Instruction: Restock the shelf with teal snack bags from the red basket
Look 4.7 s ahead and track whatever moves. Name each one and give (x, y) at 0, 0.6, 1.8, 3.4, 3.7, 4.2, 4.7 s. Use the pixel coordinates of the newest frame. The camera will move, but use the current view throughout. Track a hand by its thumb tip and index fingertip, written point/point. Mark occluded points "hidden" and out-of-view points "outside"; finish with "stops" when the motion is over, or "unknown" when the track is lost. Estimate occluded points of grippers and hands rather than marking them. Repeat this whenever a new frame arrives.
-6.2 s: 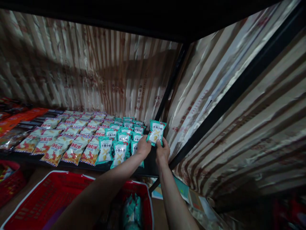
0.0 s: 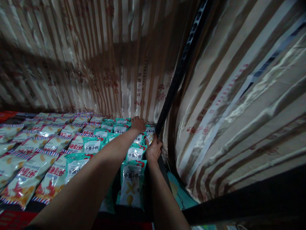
teal snack bag: (150, 135) (150, 134) (151, 131) stops
left hand: (143, 125)/(141, 122) (141, 127)/(142, 123) (152, 132)/(150, 130) (153, 132)/(152, 127) (154, 134)/(151, 131) (153, 133)/(149, 127) (151, 131)/(145, 125)
right hand: (149, 139)/(155, 135) (148, 138)/(155, 135) (152, 144)/(151, 136) (151, 140)/(153, 134) (149, 140)/(156, 135) (153, 143)/(154, 135) (154, 143)/(156, 135)

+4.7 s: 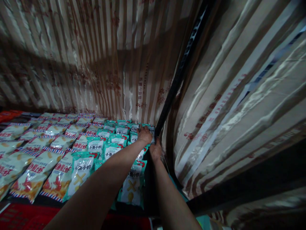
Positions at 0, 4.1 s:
left hand: (151, 133)/(146, 127) (138, 134)/(138, 132)

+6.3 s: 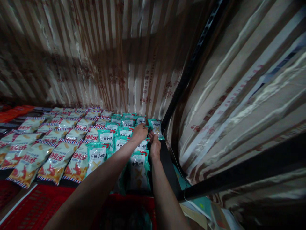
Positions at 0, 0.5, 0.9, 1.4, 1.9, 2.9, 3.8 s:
left hand: (145, 127)/(146, 125) (140, 166)/(142, 155) (124, 184)/(120, 165) (120, 181)/(119, 163) (121, 177)/(122, 162) (124, 177)/(124, 163) (124, 183)/(123, 169)
right hand: (158, 133)/(151, 131) (158, 146)/(152, 140) (152, 160)/(151, 150) (139, 169)/(152, 156) (136, 173)/(152, 161) (131, 173)/(142, 159) (132, 173)/(144, 161)

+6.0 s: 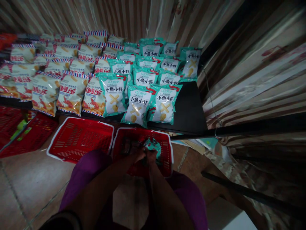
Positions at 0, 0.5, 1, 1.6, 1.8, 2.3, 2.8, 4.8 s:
teal snack bag: (152, 148) (149, 153) (136, 174) (132, 206) (132, 218) outside outside (117, 224)
right hand: (147, 146)/(148, 146) (149, 149)/(153, 147) (139, 177)/(140, 165) (150, 214)/(151, 182) (149, 223)/(151, 192) (148, 219)/(153, 192) (159, 217)/(156, 184) outside

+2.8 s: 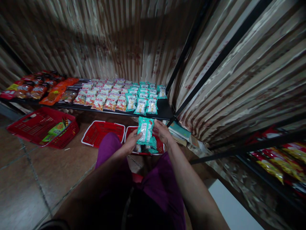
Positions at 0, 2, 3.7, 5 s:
teal snack bag: (145, 131) (142, 130) (139, 132) (150, 132)
left hand: (144, 133)/(144, 129) (134, 119)/(134, 120) (135, 121)/(134, 122) unknown
right hand: (153, 121)/(153, 122) (144, 139)/(148, 138) (145, 143)/(142, 133) (153, 136)/(153, 132)

